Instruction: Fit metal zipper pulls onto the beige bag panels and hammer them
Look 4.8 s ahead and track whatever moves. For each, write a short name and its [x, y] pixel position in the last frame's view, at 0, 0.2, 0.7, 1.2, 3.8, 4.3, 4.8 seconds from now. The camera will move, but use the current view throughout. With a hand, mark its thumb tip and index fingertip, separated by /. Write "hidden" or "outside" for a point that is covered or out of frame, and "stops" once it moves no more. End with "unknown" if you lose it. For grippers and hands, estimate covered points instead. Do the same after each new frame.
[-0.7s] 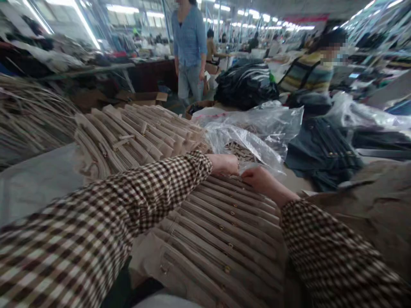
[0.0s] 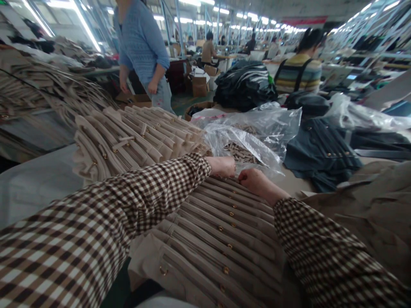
left hand: [235, 178]/[232, 179] [236, 175]/[229, 175] [242, 163]/[240, 165] [247, 163]/[242, 168] unknown
right hand: [243, 183]/[238, 184] [243, 182]/[239, 184] [234, 167]/[235, 164] [247, 166]/[245, 168] unknown

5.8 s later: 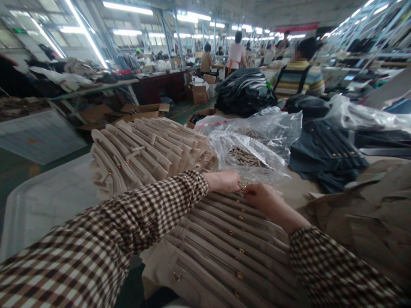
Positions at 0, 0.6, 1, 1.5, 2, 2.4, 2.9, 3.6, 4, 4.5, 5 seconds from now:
bunch of beige zipper pull tabs: hidden hidden hidden hidden [230, 183] hidden hidden [232, 192] [231, 195] hidden hidden
beige zipper pull tab: hidden hidden hidden hidden hidden hidden hidden [247, 183] [247, 187] [249, 192] [244, 202]
left hand: [237, 190]/[234, 192] [236, 191]/[233, 192] [232, 188]/[230, 190] [240, 191]/[242, 192] [240, 191]/[232, 195] [234, 197]/[230, 200] [228, 192]/[227, 196] [261, 185]/[246, 190] [259, 190]/[244, 194] [250, 196]/[241, 199] [241, 202]/[236, 205]
right hand: [250, 195]/[245, 198] [250, 197]/[244, 198] [249, 195]/[244, 196] [234, 179]/[235, 183] [240, 187]/[245, 194] [245, 201]/[241, 204] [245, 200]/[242, 203] [244, 184]/[248, 188] [251, 190]/[252, 195] [247, 196]/[253, 205] [249, 210]/[246, 212]

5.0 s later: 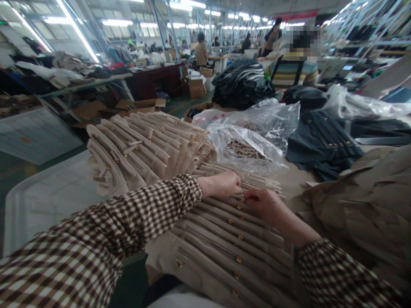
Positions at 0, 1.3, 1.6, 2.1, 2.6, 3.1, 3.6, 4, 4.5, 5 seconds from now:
bunch of beige zipper pull tabs: hidden hidden [233, 184] [229, 196] [230, 198] hidden hidden hidden [229, 200] hidden
beige zipper pull tab: hidden hidden hidden [246, 180] [245, 185] [241, 203] [238, 202] [239, 198] hidden hidden
left hand: [240, 192]/[235, 195] [252, 175]/[247, 177] [253, 178]/[247, 181] [260, 180]/[245, 189] [243, 199]/[241, 198] [234, 205]/[230, 208] [230, 202]/[228, 208] [234, 198]/[227, 201] [254, 171]/[245, 189] unknown

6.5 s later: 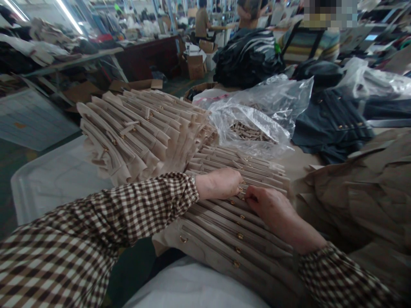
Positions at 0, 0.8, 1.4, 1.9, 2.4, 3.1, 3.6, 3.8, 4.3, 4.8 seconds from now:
bunch of beige zipper pull tabs: hidden [223, 190] [220, 196] [223, 194] [226, 193] [223, 197] [242, 196] hidden hidden hidden
beige zipper pull tab: hidden hidden hidden hidden hidden hidden [248, 205] [249, 212] [245, 210] [243, 213]
left hand: [238, 190]/[234, 193] [260, 167]/[246, 184] [243, 195]/[233, 195] [229, 195]/[224, 199] [241, 182]/[232, 187] [244, 180]/[243, 188] [251, 209]/[240, 209] [247, 213]/[236, 213] [242, 213]/[234, 213] [239, 212]/[234, 214]
right hand: [250, 198]/[250, 203] [231, 180]/[233, 181] [240, 194]/[237, 195] [240, 202]/[237, 206] [238, 194]/[235, 195] [234, 193]/[229, 192] [248, 208]/[246, 208] [246, 216]/[251, 218] [251, 216]/[243, 218] [250, 218]/[247, 224]

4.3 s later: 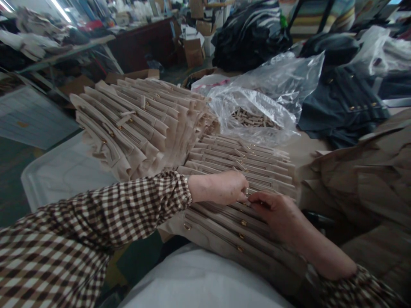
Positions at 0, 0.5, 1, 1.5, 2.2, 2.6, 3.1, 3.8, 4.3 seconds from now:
beige zipper pull tab: hidden hidden hidden hidden hidden hidden hidden [258, 197] [248, 216]
left hand: [246, 200]/[237, 200] [242, 200]/[237, 202] [235, 192]/[231, 195] [246, 201]/[253, 201] [236, 205]/[230, 207] [235, 205]/[229, 207] [239, 207]/[247, 192] [258, 203]/[251, 202] [246, 218]/[238, 221]
right hand: [255, 203]/[246, 205] [254, 206]/[250, 211] [254, 202]/[252, 206] [243, 190]/[247, 195] [251, 211]/[246, 216] [250, 214]/[247, 218] [248, 198]/[243, 202] [262, 190]/[265, 195] [253, 221]/[247, 223]

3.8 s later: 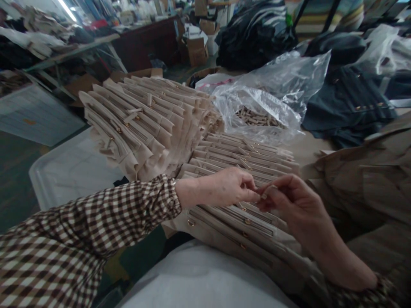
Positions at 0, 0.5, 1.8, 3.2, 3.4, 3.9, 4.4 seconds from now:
bunch of beige zipper pull tabs: [244, 186] hidden [233, 205] hidden hidden hidden [237, 188]
beige zipper pull tab: [262, 193] [252, 213] hidden hidden hidden hidden hidden
beige zipper pull tab: hidden hidden hidden [247, 226] [246, 224] [251, 210] hidden
left hand: [262, 199]/[255, 198] [250, 214]/[242, 217] [267, 171]/[259, 189] [245, 225]/[235, 228] [241, 224]/[235, 228] [254, 209]/[240, 211] [248, 159]/[246, 172]
right hand: [266, 187]/[269, 192] [257, 217]/[251, 220] [239, 198]/[235, 195] [256, 233]/[247, 236] [255, 232]/[247, 236] [253, 222]/[252, 229] [234, 212]/[233, 208]

